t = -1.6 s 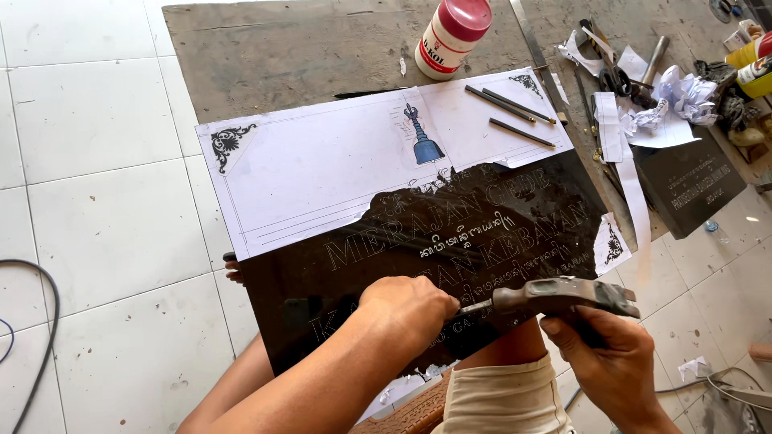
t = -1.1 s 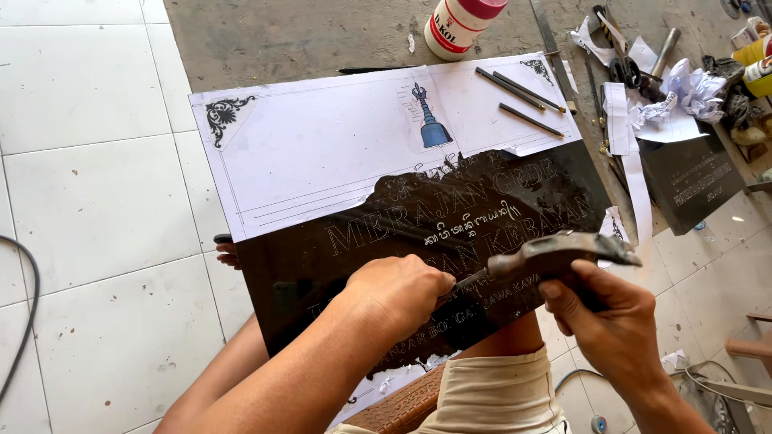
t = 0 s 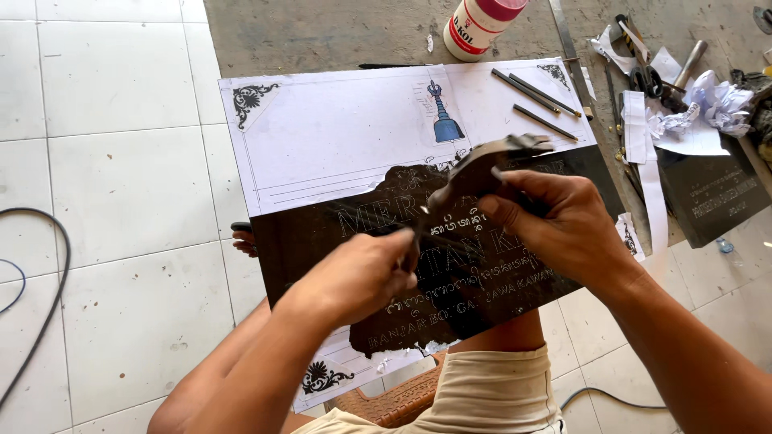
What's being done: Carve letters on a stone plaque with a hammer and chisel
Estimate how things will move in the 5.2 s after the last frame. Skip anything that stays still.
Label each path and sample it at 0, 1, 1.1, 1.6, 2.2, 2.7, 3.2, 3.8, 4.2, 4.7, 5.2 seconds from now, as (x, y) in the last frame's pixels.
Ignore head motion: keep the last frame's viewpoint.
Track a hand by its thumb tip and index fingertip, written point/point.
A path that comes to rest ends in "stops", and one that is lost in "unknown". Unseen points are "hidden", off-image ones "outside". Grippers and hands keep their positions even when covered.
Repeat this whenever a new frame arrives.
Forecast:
claw hammer with black handle: (492, 181) (564, 253) (572, 254) (591, 263) (575, 262) (556, 235) (505, 187) (516, 198) (460, 273) (427, 260) (399, 243)
thin steel chisel: (415, 239) (425, 221) (447, 240) (476, 276) (479, 273) (460, 261) (429, 253) (377, 338) (338, 300) (360, 296) (363, 288)
left hand: (410, 280)/(402, 275) (420, 260)/(407, 244) (420, 274)/(425, 253) (424, 286)/(442, 293) (433, 283)/(448, 296) (427, 287)/(430, 285) (424, 285)/(415, 278) (368, 350)/(387, 323) (379, 298)/(363, 302) (377, 290)/(366, 300) (388, 281)/(371, 288)
right hand: (484, 207)/(478, 194) (553, 267)/(542, 255) (560, 271)/(548, 261) (577, 280)/(570, 276) (563, 280)/(560, 268) (545, 256)/(545, 230) (501, 214)/(495, 194) (507, 235)/(512, 234) (469, 302)/(455, 273) (435, 281)/(451, 260) (404, 255)/(428, 240)

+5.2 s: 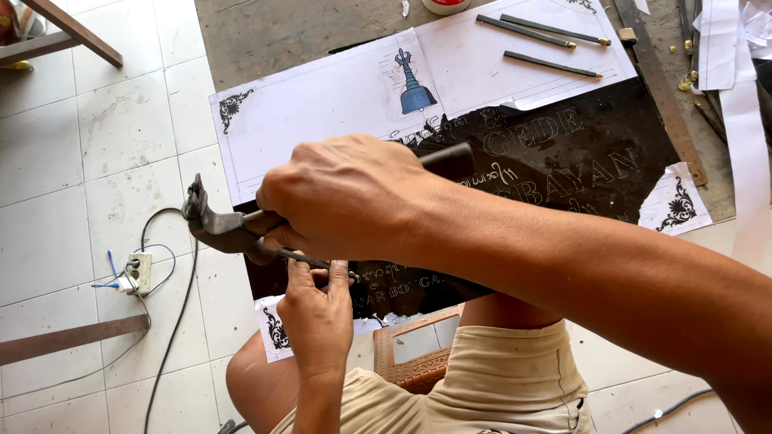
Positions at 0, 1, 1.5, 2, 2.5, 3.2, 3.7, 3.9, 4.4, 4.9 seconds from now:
claw hammer with black handle: (259, 224) (346, 153) (364, 150) (364, 158) (371, 156) (442, 171) (440, 172) (396, 184) (284, 195) (330, 161)
thin steel chisel: (314, 263) (336, 229) (348, 229) (351, 228) (351, 224) (189, 238) (321, 247) (329, 242) (331, 240) (341, 228)
left hand: (339, 257)/(324, 263) (357, 249)/(346, 248) (362, 250)/(347, 248) (364, 251)/(350, 245) (365, 254)/(349, 252) (200, 240)/(205, 227) (352, 256)/(338, 255) (359, 254)/(343, 258) (355, 254)/(344, 256) (361, 258)/(352, 255)
right hand: (263, 234)/(304, 219) (342, 174)/(364, 173) (357, 170)/(381, 177) (359, 177)/(386, 184) (368, 178)/(389, 183) (439, 190)/(433, 189) (430, 186)/(436, 197) (396, 208)/(396, 204) (280, 208)/(289, 194) (329, 176)/(336, 168)

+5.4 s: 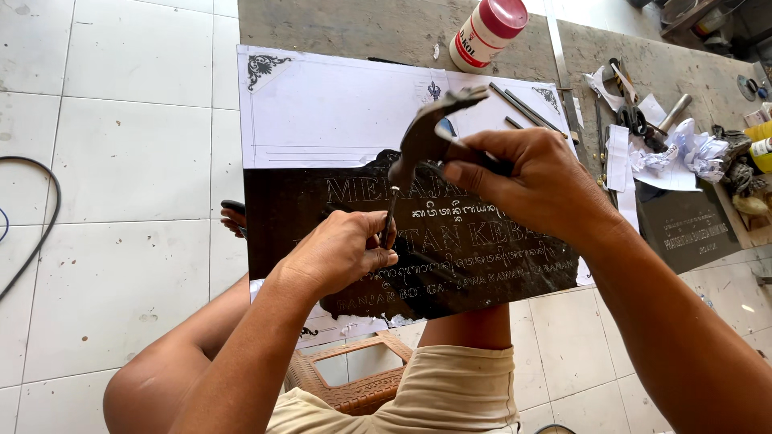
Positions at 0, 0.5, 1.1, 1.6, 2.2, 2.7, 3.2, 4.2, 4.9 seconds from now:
claw hammer with black handle: (454, 149) (473, 161) (491, 206) (420, 201) (420, 153) (448, 140) (430, 138) (451, 155) (417, 151)
thin steel chisel: (390, 217) (426, 367) (329, 245) (343, 257) (354, 226) (371, 217) (361, 217) (372, 228) (373, 225)
left hand: (398, 259)/(389, 253) (383, 344)/(397, 323) (364, 255)/(349, 255) (359, 257)/(346, 267) (379, 243)/(365, 244) (386, 245)/(372, 243) (381, 245)/(369, 246) (391, 253)/(379, 251) (390, 253)/(379, 253)
right hand: (450, 172)/(446, 166) (465, 182)/(460, 175) (473, 236)/(480, 218) (418, 213)/(421, 200) (409, 171)/(423, 170) (434, 157)/(439, 162) (417, 158)/(428, 163) (428, 170)/(449, 178) (396, 169)/(417, 167)

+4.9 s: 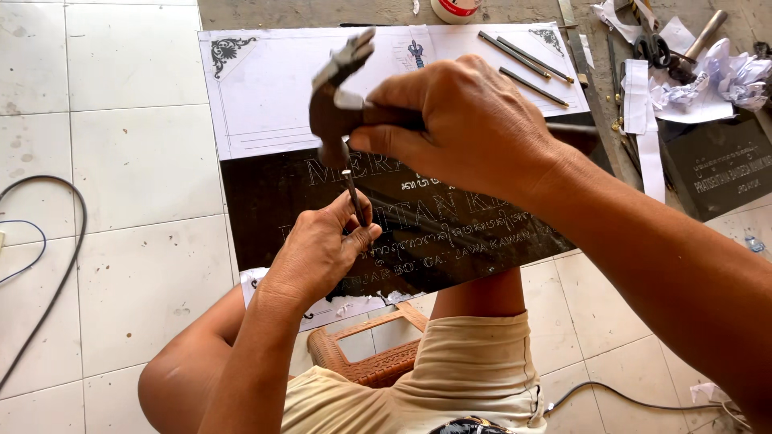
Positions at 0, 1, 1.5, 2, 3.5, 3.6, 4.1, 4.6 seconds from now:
claw hammer with black handle: (379, 117) (298, 208) (412, 149) (443, 165) (421, 119) (419, 101) (366, 104) (314, 145)
thin steel chisel: (356, 201) (332, 241) (381, 264) (167, 281) (355, 204) (350, 200) (338, 206) (338, 237)
left hand: (377, 229)/(366, 230) (357, 248)/(345, 241) (380, 296)/(368, 255) (222, 270)/(216, 268) (374, 226)/(362, 226) (373, 226)/(361, 227) (369, 225)/(356, 231) (357, 233)/(343, 232)
right hand: (357, 139)/(383, 134) (294, 226)/(337, 204) (399, 164)/(400, 170) (429, 172)/(420, 169) (409, 129)/(422, 131) (409, 117)/(421, 121) (362, 127)/(381, 133) (314, 160)/(356, 148)

